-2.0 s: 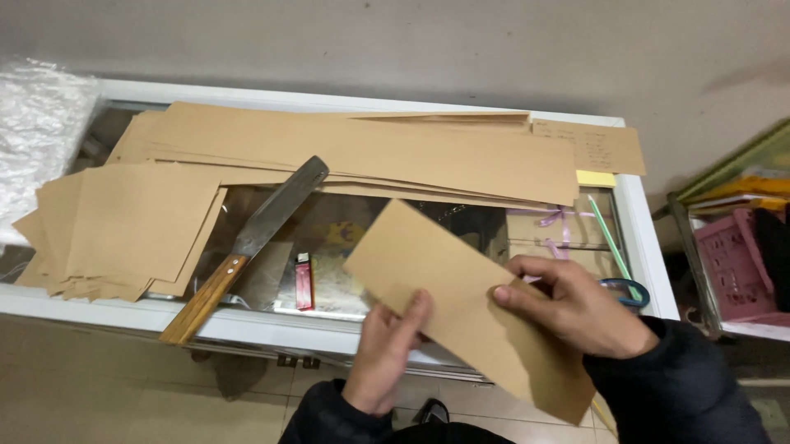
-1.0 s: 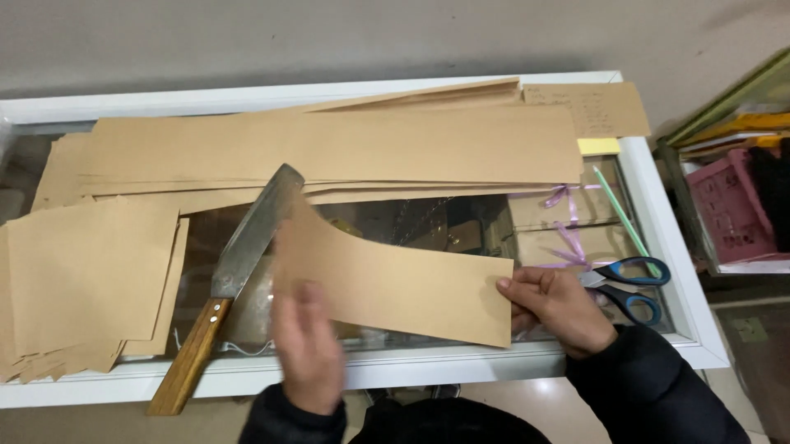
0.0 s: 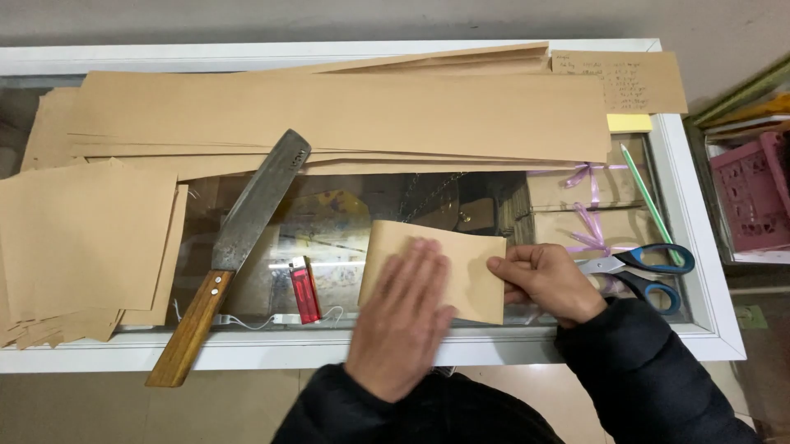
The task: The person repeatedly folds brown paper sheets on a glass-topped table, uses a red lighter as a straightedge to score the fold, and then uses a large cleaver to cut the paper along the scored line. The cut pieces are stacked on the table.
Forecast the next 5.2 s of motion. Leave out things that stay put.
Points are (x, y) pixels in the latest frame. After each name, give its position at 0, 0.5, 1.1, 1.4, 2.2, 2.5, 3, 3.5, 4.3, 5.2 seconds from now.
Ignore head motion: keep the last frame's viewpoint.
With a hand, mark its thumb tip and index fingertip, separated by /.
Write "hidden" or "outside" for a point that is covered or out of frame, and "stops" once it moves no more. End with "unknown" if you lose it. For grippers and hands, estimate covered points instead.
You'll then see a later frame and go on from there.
red lighter: (304, 291) (304, 291) (304, 291) (304, 291) (308, 272) (327, 259) (362, 237) (368, 214) (353, 288) (363, 296)
left hand: (449, 308)/(439, 255) (381, 293)/(378, 244) (386, 292)/(380, 247) (416, 305)/(405, 248) (314, 294)/(279, 252) (333, 272)/(326, 250) (362, 246)/(367, 231) (367, 222)/(367, 209) (355, 301)/(363, 278) (364, 305)/(364, 291)
right hand: (490, 262)/(497, 274) (492, 263)/(500, 276) (493, 263)/(500, 277) (520, 239)/(533, 228) (404, 290)/(396, 256) (389, 313)/(380, 272) (383, 318)/(381, 272) (383, 313)/(383, 266) (395, 302)/(391, 264) (399, 297)/(402, 256)

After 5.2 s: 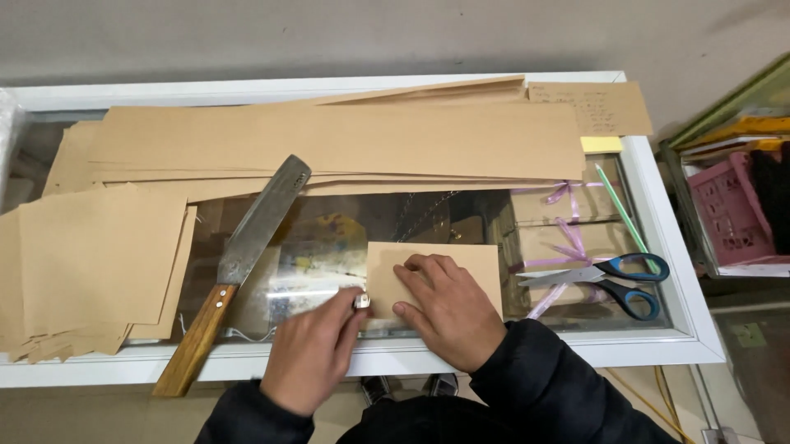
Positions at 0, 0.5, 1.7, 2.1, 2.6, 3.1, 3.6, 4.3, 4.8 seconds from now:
short brown paper sheet: (433, 281) (438, 280) (436, 328) (477, 272) (520, 262) (529, 259) (525, 258) (474, 281) (477, 293)
red lighter: (360, 302) (320, 290) stops
cleaver with wooden handle: (235, 271) (235, 271) (235, 271) (232, 272) (270, 266) (335, 287) (332, 288) (398, 279) (396, 279)
left hand: (362, 313)/(362, 299) (317, 289)/(307, 260) (395, 300)/(392, 308) (249, 299)/(211, 269) (279, 300)/(241, 270) (333, 318)/(308, 285) (331, 319)/(307, 287) (394, 305)/(375, 276) (387, 304)/(372, 273)
right hand: (395, 305)/(397, 267) (429, 304)/(452, 235) (457, 337)/(455, 340) (479, 280)/(486, 295) (529, 270)/(514, 273) (539, 265)/(520, 261) (534, 265)/(518, 260) (490, 294)/(482, 300) (483, 305)/(495, 317)

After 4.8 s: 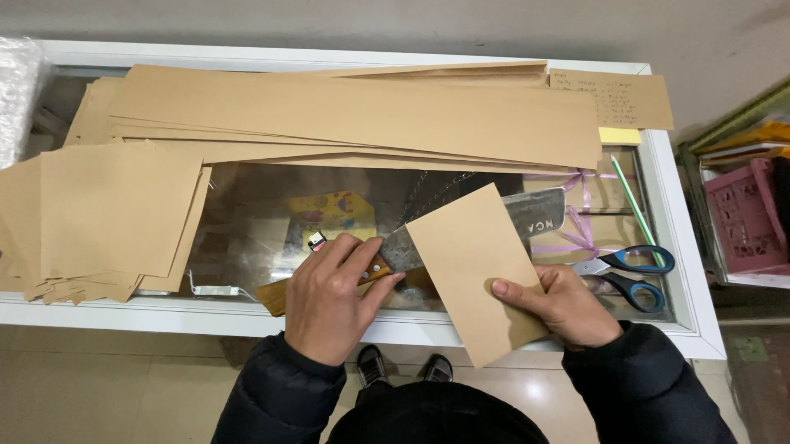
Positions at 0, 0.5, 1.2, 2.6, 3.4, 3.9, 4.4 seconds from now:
short brown paper sheet: (481, 274) (515, 270) (493, 278) (483, 291) (486, 263) (418, 230) (99, 206)
cleaver with wooden handle: (402, 249) (346, 269) (375, 261) (374, 267) (246, 231) (253, 228) (253, 228)
left hand: (392, 275)/(380, 243) (337, 297)/(320, 260) (370, 293)/(351, 255) (365, 298)/(347, 258) (259, 249)/(226, 237) (335, 276)/(274, 213) (45, 232)/outside
right hand: (486, 286)/(497, 299) (529, 281)/(524, 293) (508, 289)/(502, 300) (500, 307)/(495, 319) (497, 270)/(485, 290) (410, 248)/(389, 254) (399, 254)/(381, 249)

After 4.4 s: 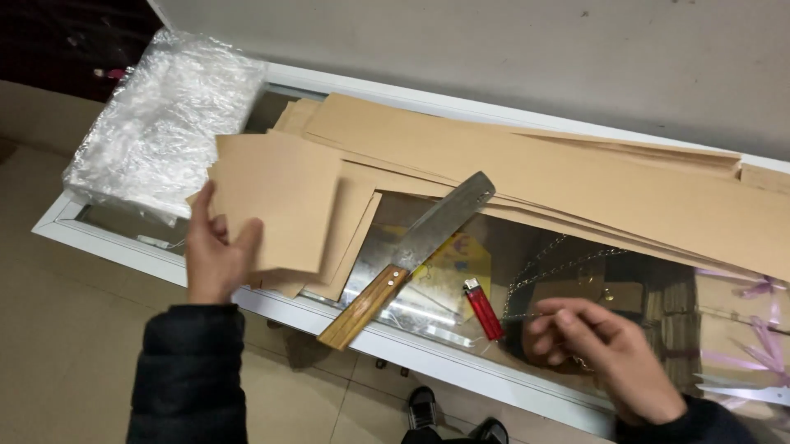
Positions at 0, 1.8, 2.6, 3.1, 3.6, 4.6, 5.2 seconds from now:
brown paper note with handwriting: hidden outside (459, 393) (396, 424) (283, 400) (217, 252) hidden
white-framed glass cabinet door: hidden (237, 310) (247, 306) (195, 398) (93, 433) (93, 433) (32, 381)
left hand: (256, 223)/(209, 188) (365, 367)/(365, 356) (385, 350)/(391, 349) outside unknown
right hand: (565, 323)/(538, 312) (580, 439)/(582, 417) (461, 376)/(466, 364) (413, 406)/(416, 401) (299, 377)/(289, 381) (275, 361)/(289, 344) (250, 429)/(256, 415)

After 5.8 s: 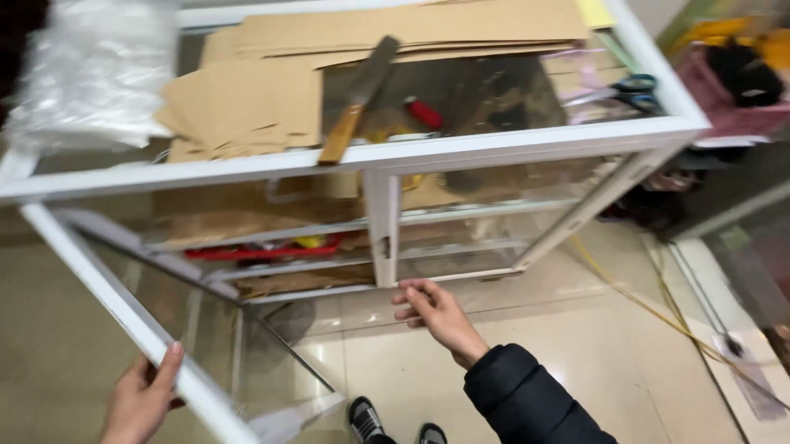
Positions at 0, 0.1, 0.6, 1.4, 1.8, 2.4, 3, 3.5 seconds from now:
cleaver with wooden handle: (359, 97) (359, 97) (359, 97) (359, 97) (363, 90) (223, 125) (242, 117) (242, 117)
white-framed glass cabinet door: (179, 339) (187, 304) (198, 206) (241, 168) stops
long brown paper strip: (413, 30) (413, 30) (413, 30) (413, 30) (413, 30) (432, 21) (433, 12) (394, 56)
left hand: (174, 351)/(178, 363) (208, 328)/(215, 330) (316, 197)/(284, 147) (325, 175)/(303, 139) (368, 120)/(338, 87) (245, 155)/(214, 137) (322, 90)/(308, 78) (375, 47)/(378, 53)
right hand: (409, 290)/(399, 286) (438, 273)/(426, 268) (432, 181)/(428, 175) (440, 45)/(441, 33) (426, 50)/(415, 22) (422, 54)/(417, 40) (425, 19)/(429, 18) (436, 101)/(420, 72)

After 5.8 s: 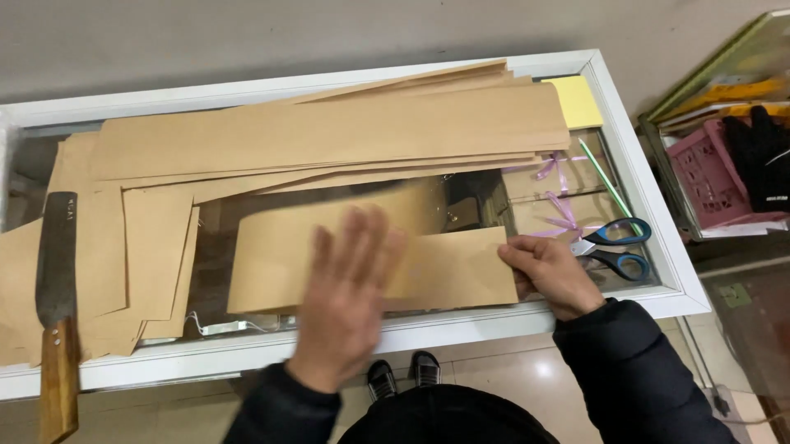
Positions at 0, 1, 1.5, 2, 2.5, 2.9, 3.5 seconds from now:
long brown paper strip: (370, 257) (388, 273) (388, 274) (387, 275) (445, 256) (473, 253) (440, 255)
left hand: (358, 290)/(381, 278) (432, 295)/(434, 265) (436, 296)/(435, 269) (434, 300)/(435, 274) (375, 280)/(362, 241) (341, 296)/(342, 258) (339, 301)/(342, 254)
right hand: (501, 252)/(493, 257) (504, 264)/(504, 274) (505, 264)/(501, 273) (506, 265)/(500, 270) (559, 245)/(559, 260) (585, 230)/(590, 243) (588, 201)/(592, 199)

